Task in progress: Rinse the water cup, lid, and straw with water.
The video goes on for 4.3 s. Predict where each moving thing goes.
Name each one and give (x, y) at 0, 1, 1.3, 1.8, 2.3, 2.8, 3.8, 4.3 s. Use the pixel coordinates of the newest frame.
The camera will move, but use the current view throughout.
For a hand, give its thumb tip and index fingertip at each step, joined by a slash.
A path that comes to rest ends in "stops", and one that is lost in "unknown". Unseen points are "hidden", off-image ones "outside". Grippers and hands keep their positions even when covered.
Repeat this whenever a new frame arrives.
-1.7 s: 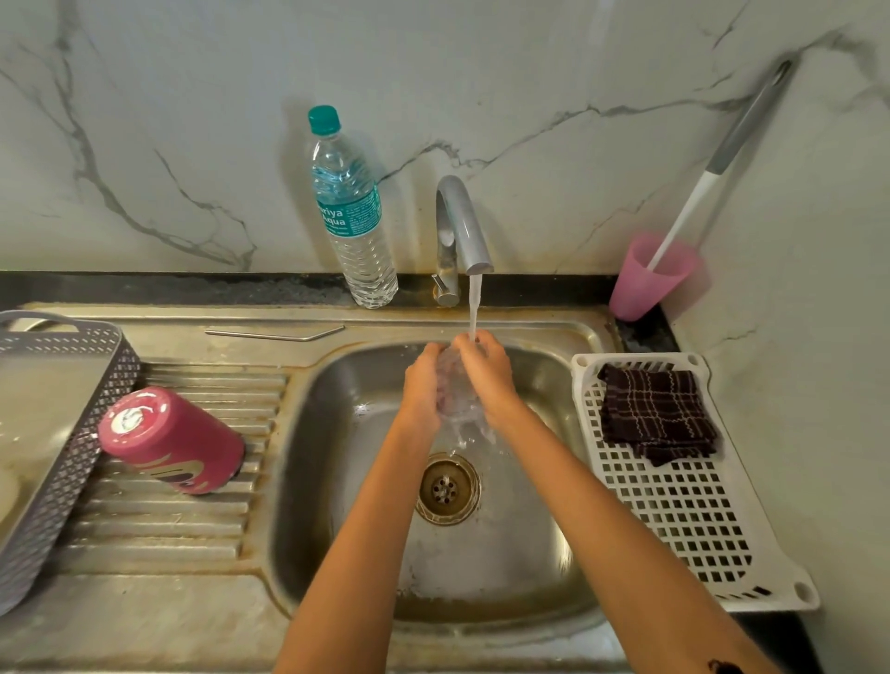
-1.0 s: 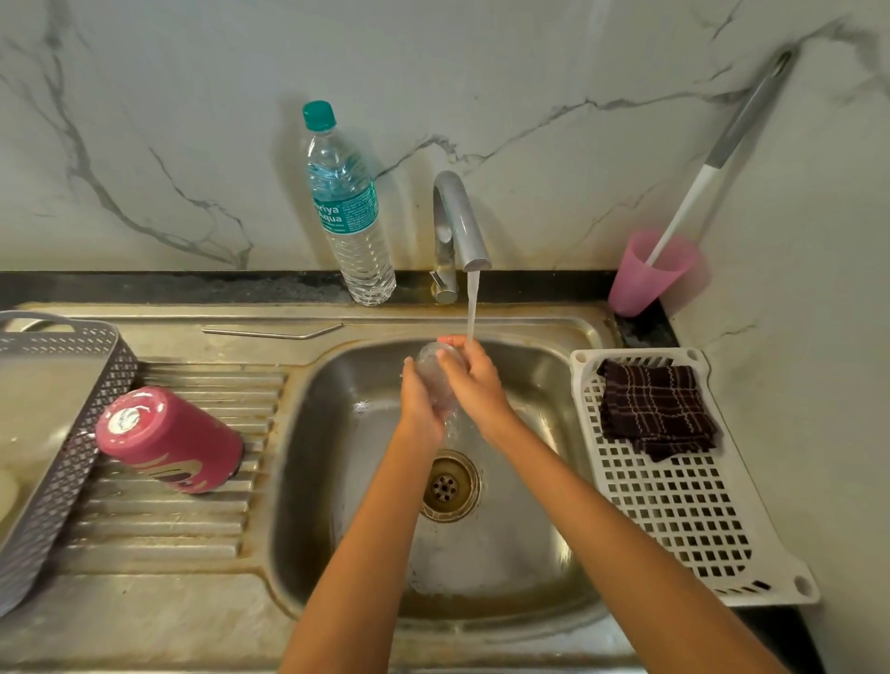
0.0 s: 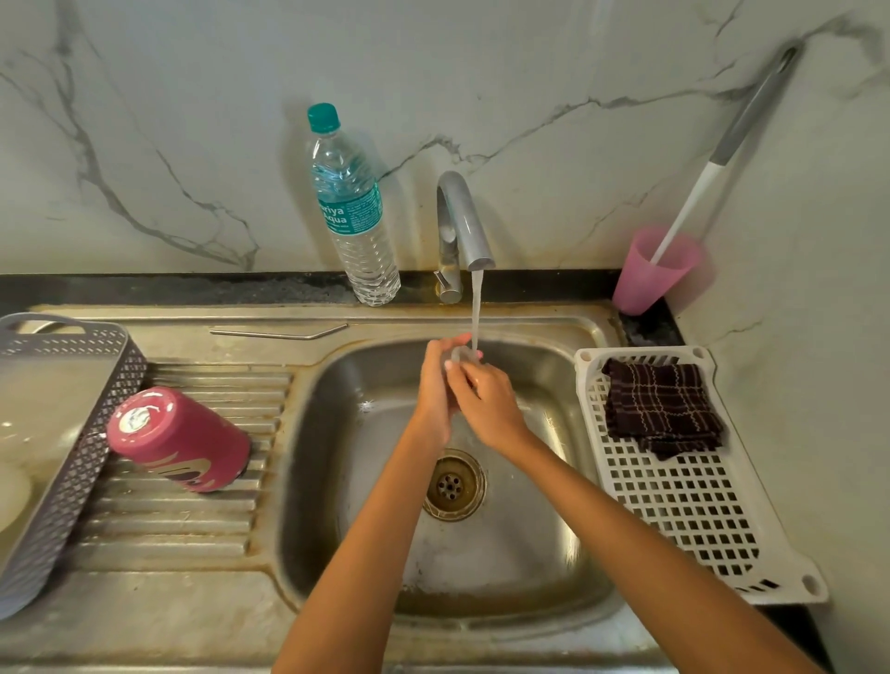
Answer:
clear round plastic lid: (460, 364) (443, 390) (365, 395) (275, 359) (265, 357) stops
bent metal straw: (281, 336) (281, 336) (281, 336) (281, 336) (275, 336) (307, 322) (471, 361) (464, 395)
left hand: (452, 344)/(476, 345) (407, 368)/(416, 376) (346, 380)/(338, 381) (253, 358)/(232, 349) (262, 341)/(221, 344) (317, 345)/(278, 328) (460, 380)/(474, 370) (459, 390)/(474, 379)
right hand: (449, 361)/(443, 387) (464, 380)/(457, 371) (385, 384)/(387, 377) (298, 364)/(292, 350) (325, 329)/(322, 330) (359, 347)/(357, 349) (478, 366)/(473, 356) (465, 364)/(460, 356)

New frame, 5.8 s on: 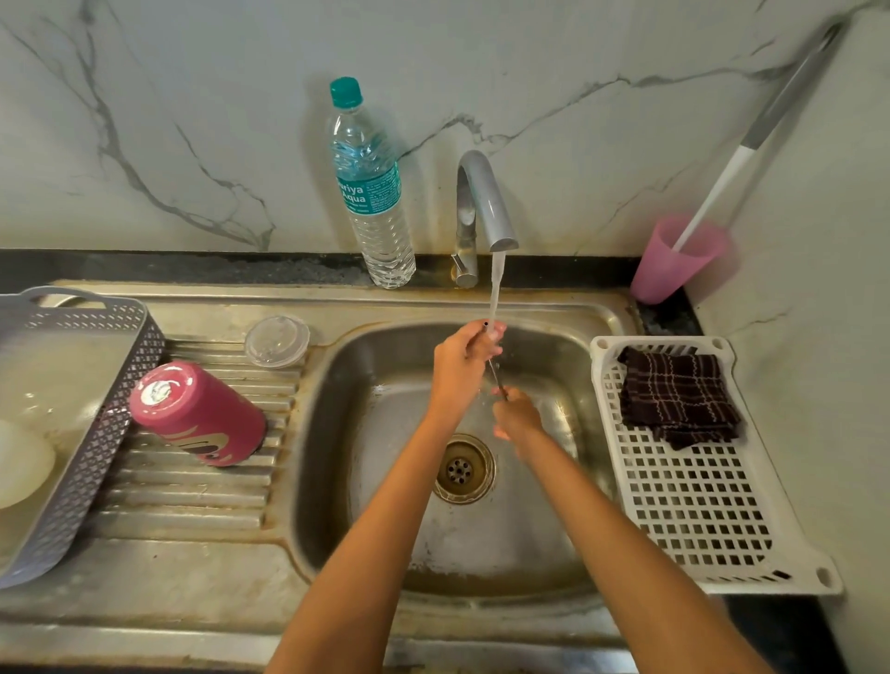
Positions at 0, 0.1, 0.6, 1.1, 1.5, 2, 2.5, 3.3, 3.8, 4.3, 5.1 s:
bent metal straw: (495, 374) (492, 376) (487, 370) (473, 370) (477, 353) (464, 350) (491, 372) (360, 316) (300, 305) (312, 313) (312, 313)
left hand: (492, 337)/(504, 333) (493, 336)/(505, 333) (498, 337)/(501, 334) (491, 341)/(493, 331) (480, 326)/(475, 323) (451, 304)/(442, 308) (499, 347)/(490, 351) (325, 356)/(345, 359) (341, 376)/(357, 372) (383, 381)/(399, 379) (452, 363)/(465, 360)
right hand: (499, 404)/(489, 396) (498, 399)/(486, 401) (488, 364)/(480, 366) (483, 361)/(475, 349) (477, 380)/(471, 388) (483, 388)/(479, 399) (485, 385)/(479, 368) (393, 338)/(385, 330) (327, 308)/(321, 309) (416, 352)/(404, 351) (461, 267)/(456, 264)

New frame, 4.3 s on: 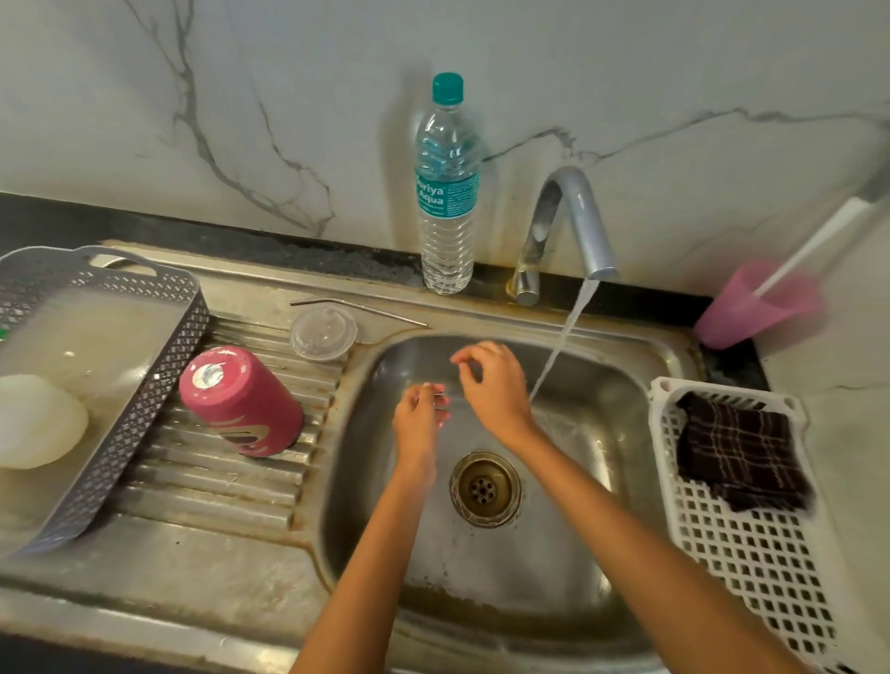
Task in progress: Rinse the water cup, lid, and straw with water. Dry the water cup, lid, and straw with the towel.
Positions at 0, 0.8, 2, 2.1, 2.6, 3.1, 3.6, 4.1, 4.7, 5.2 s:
pink cartoon tumbler: (242, 402) (242, 402) (242, 402) (242, 402) (307, 396) (524, 418) (538, 424) (528, 423) (533, 425) (552, 428)
dark checked towel: (743, 453) (743, 453) (743, 453) (743, 453) (743, 453) (743, 453) (748, 441) (682, 379) (557, 397) (579, 364)
left hand: (427, 390)/(443, 390) (501, 382)/(517, 381) (288, 436)/(259, 459) (284, 430)/(214, 443) (348, 409)/(298, 376) (538, 423)/(520, 402) (547, 411)/(533, 408) (526, 400)/(529, 409) (531, 397)/(555, 403) (550, 404)/(568, 410)
right hand: (466, 365)/(453, 362) (528, 284)/(521, 280) (382, 398)/(358, 379) (356, 395)/(324, 379) (392, 411)/(359, 393) (671, 420)/(661, 407) (708, 438)/(730, 396) (688, 394)/(702, 348) (554, 384)/(571, 353) (581, 350)/(588, 350)

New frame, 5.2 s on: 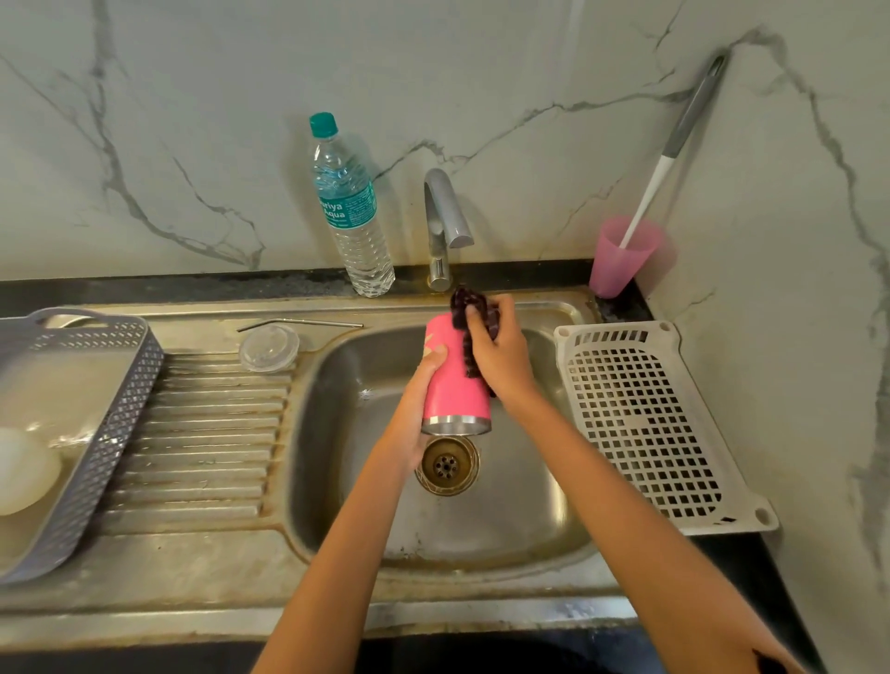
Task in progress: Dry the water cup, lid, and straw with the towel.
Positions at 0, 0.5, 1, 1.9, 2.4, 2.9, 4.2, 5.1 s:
pink cartoon tumbler: (456, 375) (455, 385) (435, 381) (426, 389) (402, 381) (399, 387) (396, 381) (413, 394)
dark checked towel: (473, 322) (467, 334) (446, 354) (444, 362) (415, 409) (428, 388) (411, 400) (432, 359)
left hand: (450, 356)/(469, 360) (448, 363)/(461, 365) (431, 363)/(459, 366) (410, 359)/(441, 364) (400, 348)/(398, 364) (383, 363)/(419, 367) (389, 354)/(424, 369) (397, 364)/(424, 365)
right hand: (466, 308)/(475, 308) (460, 320)/(472, 323) (444, 348)/(457, 334) (438, 354)/(442, 332) (422, 411)/(416, 370) (425, 387)/(424, 356) (410, 410)/(407, 365) (422, 347)/(424, 331)

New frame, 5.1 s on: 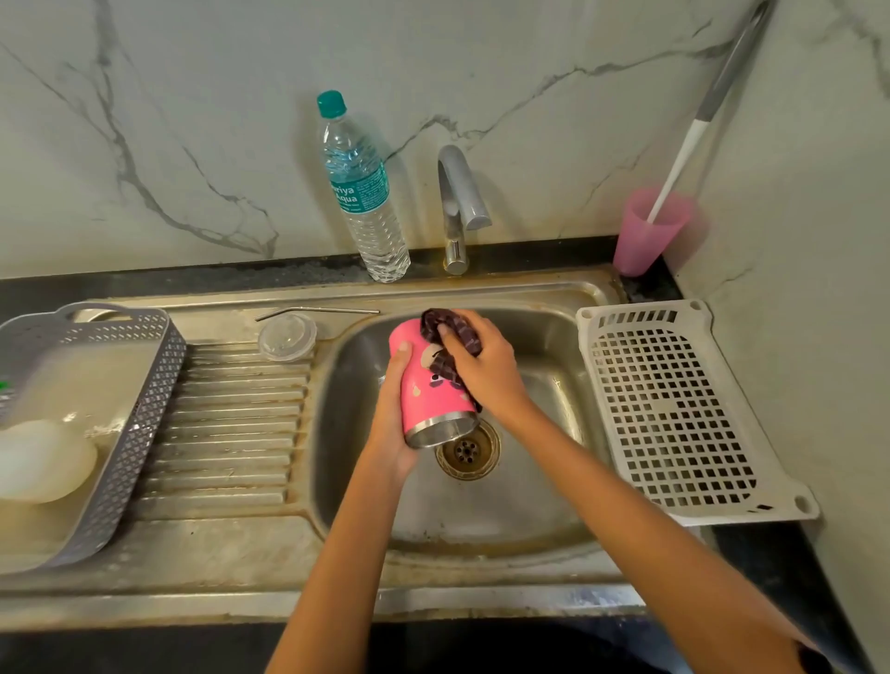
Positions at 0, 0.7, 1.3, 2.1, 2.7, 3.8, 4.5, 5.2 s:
pink cartoon tumbler: (432, 382) (421, 376) (444, 379) (447, 389) (441, 388) (456, 396) (445, 373) (443, 383)
dark checked towel: (451, 345) (463, 361) (470, 335) (482, 321) (480, 356) (469, 358) (474, 347) (474, 343)
left hand: (415, 352)/(442, 352) (404, 349)/(436, 350) (433, 355)/(452, 357) (471, 406)/(442, 348) (468, 410)/(434, 339) (471, 424)/(447, 360) (461, 360)/(443, 341) (438, 358)/(447, 360)
right hand: (440, 334)/(442, 317) (449, 350)/(452, 345) (460, 326)/(462, 311) (463, 311)/(460, 296) (474, 354)/(468, 330) (458, 343)/(464, 343) (465, 335)/(464, 310) (458, 320)/(458, 311)

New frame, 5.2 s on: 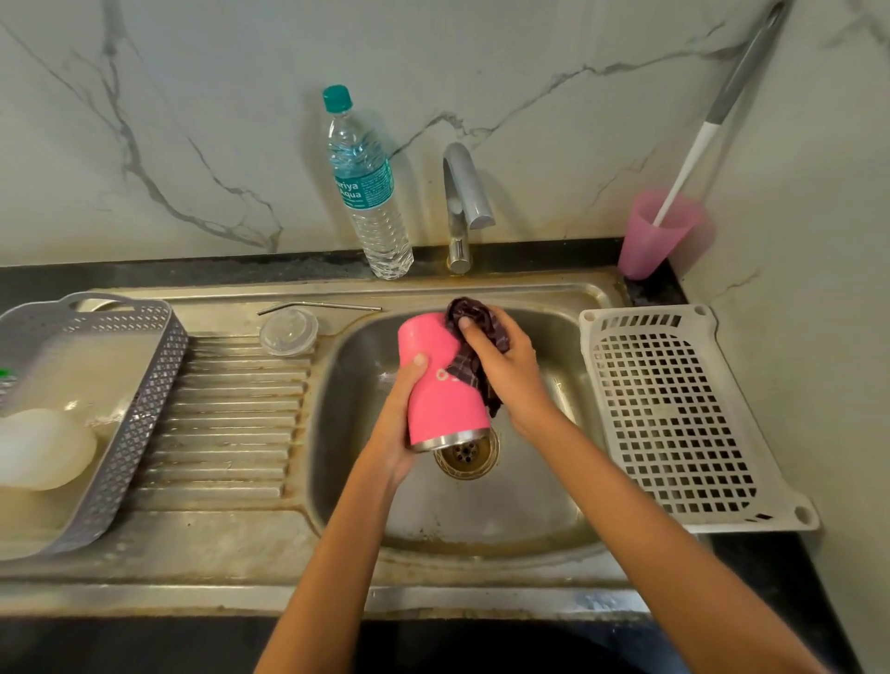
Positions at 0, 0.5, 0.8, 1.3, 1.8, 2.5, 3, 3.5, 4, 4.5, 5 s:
pink cartoon tumbler: (442, 382) (343, 363) (233, 389) (220, 386) stops
clear round plastic lid: (289, 332) (289, 332) (289, 332) (289, 332) (295, 321) (385, 354) (437, 387) (441, 400) (436, 395) (453, 419) (442, 419)
dark checked towel: (474, 343) (459, 397) (449, 405) (447, 384) (446, 387) (463, 357) (487, 366) (457, 407) (454, 407) (464, 383) (466, 386)
left hand: (438, 357)/(447, 359) (365, 353)/(295, 339) (274, 382)/(185, 379) (267, 377)/(158, 384) (324, 316)/(245, 308) (382, 323)/(390, 336) (421, 353)/(440, 366) (420, 371)/(456, 383) (422, 377)/(458, 383) (438, 392)/(459, 394) (423, 391)/(442, 393)
right hand: (459, 320)/(460, 311) (439, 369)/(442, 358) (433, 375)/(436, 366) (430, 357)/(440, 351) (430, 356)/(436, 351) (441, 353)/(450, 339) (454, 362)/(478, 334) (465, 427)/(447, 382) (460, 427)/(437, 387) (477, 392)/(447, 369) (472, 385)/(446, 365)

